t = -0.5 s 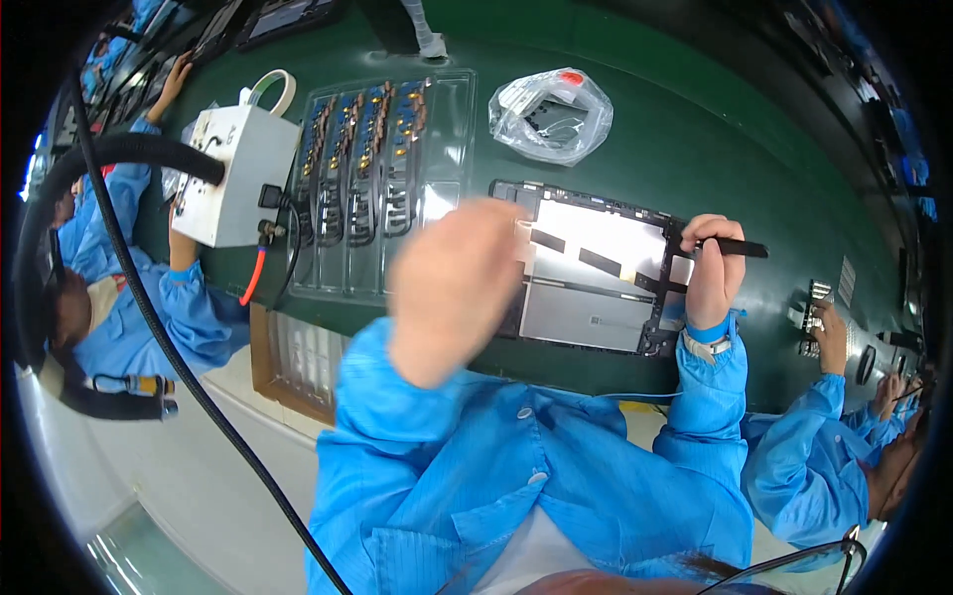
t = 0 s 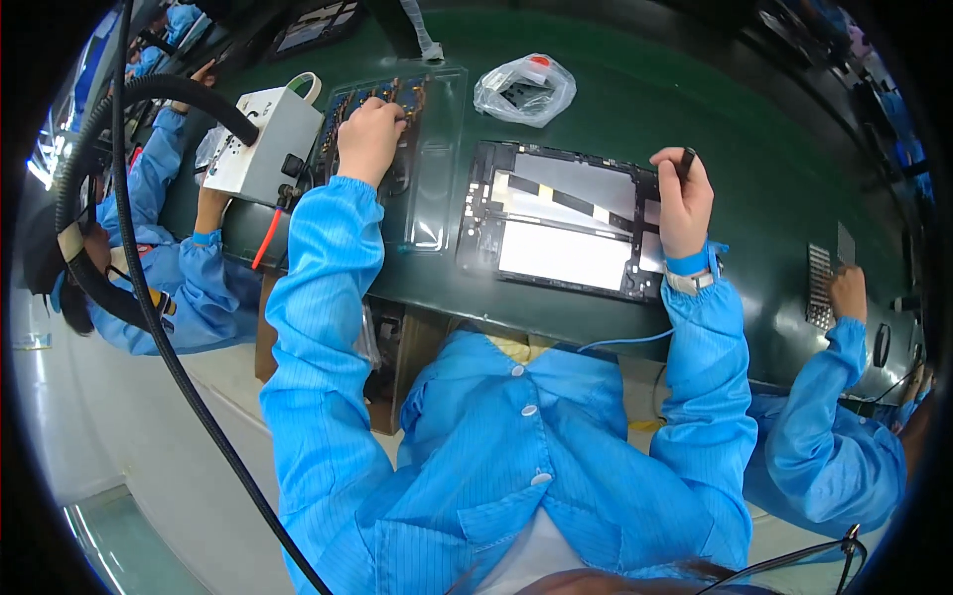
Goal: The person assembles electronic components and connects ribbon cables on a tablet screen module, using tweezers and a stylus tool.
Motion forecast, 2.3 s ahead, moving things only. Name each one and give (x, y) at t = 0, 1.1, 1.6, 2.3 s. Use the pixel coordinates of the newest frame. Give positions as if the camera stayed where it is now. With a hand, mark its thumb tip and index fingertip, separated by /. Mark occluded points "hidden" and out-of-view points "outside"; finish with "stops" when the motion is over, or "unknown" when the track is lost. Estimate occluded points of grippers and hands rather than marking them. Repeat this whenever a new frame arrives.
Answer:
black stylus tool: (685, 164) (558, 354) (543, 364) (547, 354)
thin black ribbon cable: hidden (541, 293) (535, 298) (508, 316)
left hand: (401, 123)/(397, 115) (524, 329)/(526, 310) (505, 331)/(522, 315) (310, 329)/(303, 332)
right hand: (664, 161)/(656, 158) (538, 332)/(529, 310) (533, 344)/(519, 315) (539, 358)/(501, 324)

